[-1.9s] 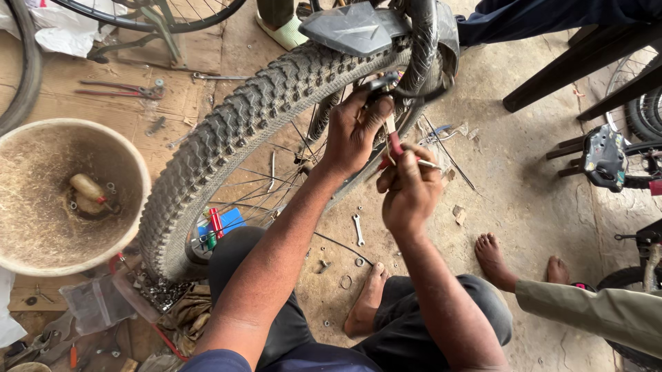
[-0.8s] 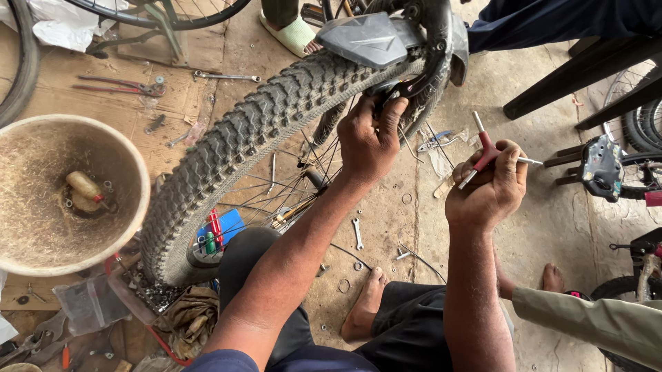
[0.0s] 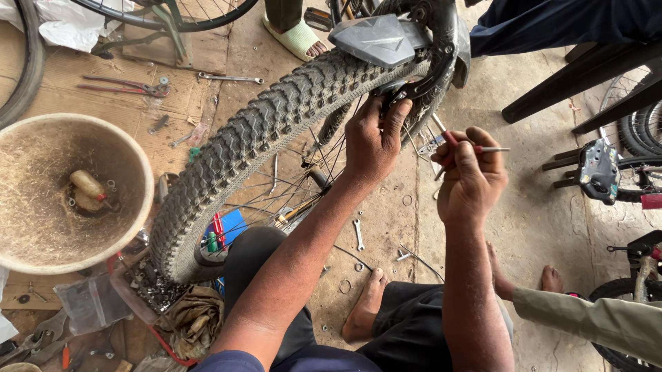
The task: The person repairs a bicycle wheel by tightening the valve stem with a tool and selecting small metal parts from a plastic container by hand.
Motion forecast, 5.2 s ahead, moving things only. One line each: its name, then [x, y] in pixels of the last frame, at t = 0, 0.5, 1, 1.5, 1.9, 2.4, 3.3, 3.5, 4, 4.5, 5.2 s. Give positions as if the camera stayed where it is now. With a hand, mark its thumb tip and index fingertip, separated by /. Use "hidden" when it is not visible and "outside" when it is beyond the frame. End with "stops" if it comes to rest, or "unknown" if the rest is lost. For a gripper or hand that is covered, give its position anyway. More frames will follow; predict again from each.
red Y-shaped hex wrench: [454, 149] [426, 139] [428, 139] [419, 140] [424, 141] [416, 137] [423, 140] [422, 138] [477, 152] [494, 143] [468, 133]
left hand: [405, 104]/[398, 101] [381, 98]/[390, 110] [384, 93]/[388, 108] [379, 87]/[382, 110] [379, 89]/[382, 103] [381, 92]/[382, 97] [379, 87]/[385, 110] [377, 86]/[384, 101] [407, 109]/[401, 93] [405, 94]/[398, 97] [400, 102]/[396, 99]
right hand: [466, 144]/[470, 131] [429, 141]/[435, 126] [438, 138]/[435, 126] [426, 139]/[418, 129] [414, 144]/[419, 130] [405, 147]/[408, 132] [432, 134]/[419, 129] [446, 128]/[416, 127] [503, 146]/[482, 142] [521, 138]/[498, 129] [468, 133]/[467, 122]

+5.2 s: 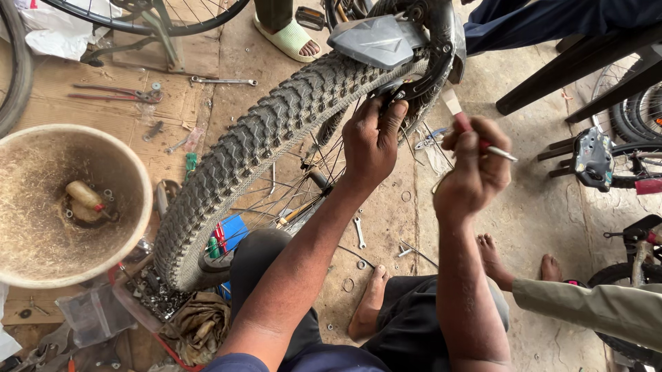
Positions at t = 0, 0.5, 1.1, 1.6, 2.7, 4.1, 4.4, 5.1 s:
red Y-shaped hex wrench: [472, 134] [391, 162] hidden hidden hidden [437, 139] [455, 146] [424, 140]
bicycle wheel with knobby tire: [295, 162] [297, 155] [312, 166] [299, 172] [297, 168] [280, 183] [281, 183] [280, 172]
black brake caliper: [419, 86] [415, 93] [415, 93] [415, 93] [415, 93] [399, 87] [404, 91] [408, 81]
left hand: [402, 104]/[397, 101] [391, 144]/[372, 127] [294, 153]/[230, 96] [207, 326]/[196, 315] [218, 330]/[207, 331] [373, 103]/[374, 122] [376, 102]/[384, 109] [378, 83]/[387, 98]
right hand: [471, 134]/[471, 123] [387, 150]/[384, 140] [387, 146]/[372, 151] [388, 148]/[373, 147] [390, 144]/[372, 145] [437, 146]/[437, 126] [453, 151]/[452, 131] [414, 142]/[421, 133]

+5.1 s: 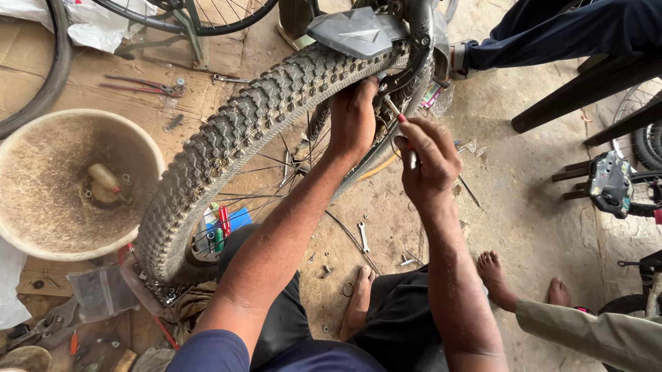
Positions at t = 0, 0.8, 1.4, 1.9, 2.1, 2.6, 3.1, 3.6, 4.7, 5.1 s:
red Y-shaped hex wrench: [408, 130] [412, 122] [411, 182] [415, 147] [429, 152] [427, 160] [409, 164] [397, 162] [417, 126] [412, 111]
bicycle wheel with knobby tire: [277, 158] [274, 156] [280, 158] [278, 147] [275, 150] [282, 150] [270, 149] [276, 151] [288, 151] [292, 146]
black brake caliper: [399, 79] [393, 82] [404, 103] [402, 87] [394, 85] [400, 79] [390, 69] [394, 77] hidden hidden
left hand: [370, 79]/[380, 94] [367, 81]/[376, 94] [364, 115]/[368, 88] [387, 113]/[392, 73] [394, 95]/[386, 79] [409, 94]/[391, 79] [410, 69]/[390, 56] [390, 86]/[388, 81] [427, 87]/[420, 85] [424, 75]/[420, 75]
right hand: [399, 132]/[405, 123] [403, 102]/[401, 124] [397, 179]/[399, 162] [398, 125]/[396, 122] [413, 134]/[412, 130] [411, 146]/[410, 143] [390, 151]/[394, 147] [379, 153]/[380, 147] [409, 101]/[402, 92] [409, 95]/[408, 83]

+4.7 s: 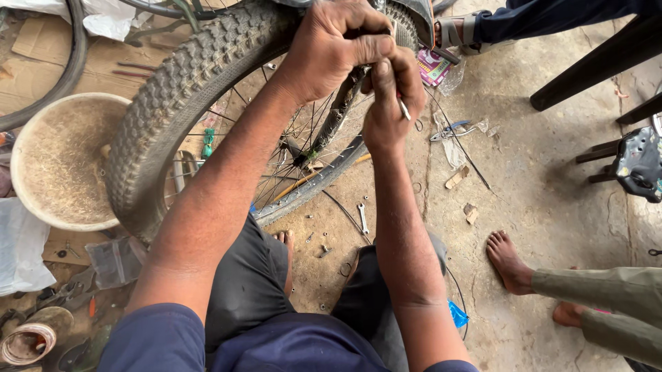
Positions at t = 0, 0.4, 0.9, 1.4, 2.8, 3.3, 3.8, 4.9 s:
red Y-shaped hex wrench: [394, 91] [395, 77] [405, 80] [409, 78] [414, 74] [420, 76] hidden hidden
bicycle wheel with knobby tire: [259, 119] [263, 114] [268, 116] [278, 116] [261, 135] [261, 131] [268, 139] [268, 139]
black brake caliper: hidden hidden hidden [376, 61] [360, 64] [360, 64] hidden hidden
red-framed hacksaw: [126, 269] [126, 269] [126, 269] [126, 269] [126, 269] [126, 269] [126, 269] [156, 290]
left hand: [396, 44]/[391, 43] [391, 31]/[391, 32] [397, 35]/[393, 40] [403, 33]/[402, 37] [362, 124]/[346, 109] [371, 134]/[349, 108] [352, 152]/[340, 125] [152, 319]/[152, 321]
right hand: [383, 64]/[377, 54] [390, 59]/[390, 47] [389, 55]/[379, 51] [399, 48]/[389, 44] [398, 47]/[404, 13] [409, 48]/[405, 33] [408, 121]/[401, 114] [325, 225]/[328, 224]

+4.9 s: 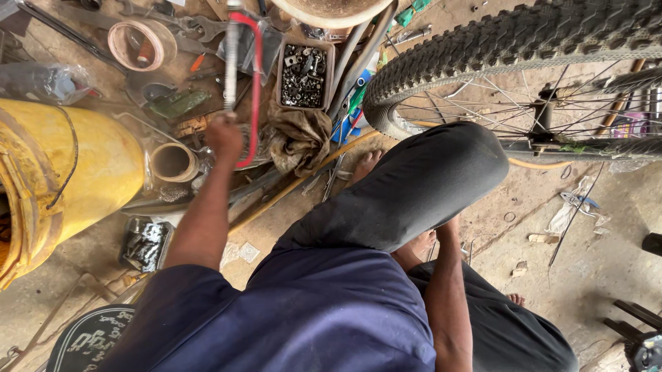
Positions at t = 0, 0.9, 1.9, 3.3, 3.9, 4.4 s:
red-framed hacksaw: [244, 91] [346, 147] stops
plastic container of nuts and bolts: [304, 75] [304, 75] [313, 62] [295, 109] [348, 177] [431, 184]
left hand: [233, 115]/[230, 116] [303, 154]/[295, 153] [340, 77]/[292, 43] [289, 124]/[265, 86] [340, 194]/[342, 167] [392, 187]/[409, 165]
right hand: [429, 197]/[430, 197] [429, 200]/[426, 200] [420, 209]/[416, 206] [512, 210]/[520, 203] [504, 245]/[507, 240] [497, 274]/[495, 249]

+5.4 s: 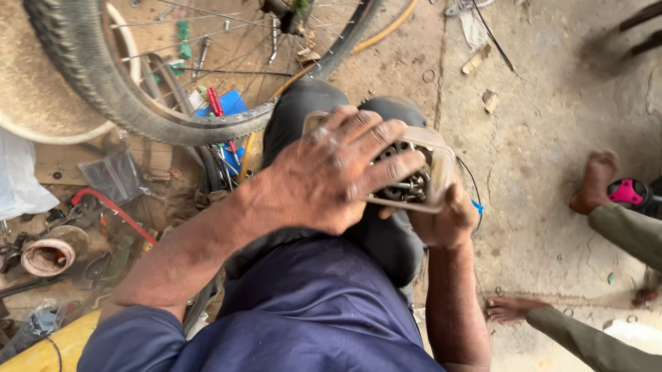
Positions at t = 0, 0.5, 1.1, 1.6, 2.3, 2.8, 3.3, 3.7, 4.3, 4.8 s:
plastic container of nuts and bolts: [393, 170] [385, 167] [382, 172] [391, 165] [349, 125] [371, 136] [376, 169] [376, 175] stops
left hand: [367, 188]/[418, 154] [337, 179]/[317, 143] [327, 224]/[303, 181] [330, 170]/[341, 139] [266, 111]/[343, 99] [266, 134]/[350, 126] [298, 165]/[355, 162] stops
right hand: [455, 195]/[410, 138] [456, 174]/[446, 140] [449, 177]/[447, 142] [462, 186]/[452, 149] [384, 211]/[405, 157] [421, 204]/[436, 175] [338, 212]/[330, 180] [346, 233]/[340, 207] [357, 207]/[357, 186] [352, 205]/[350, 190]

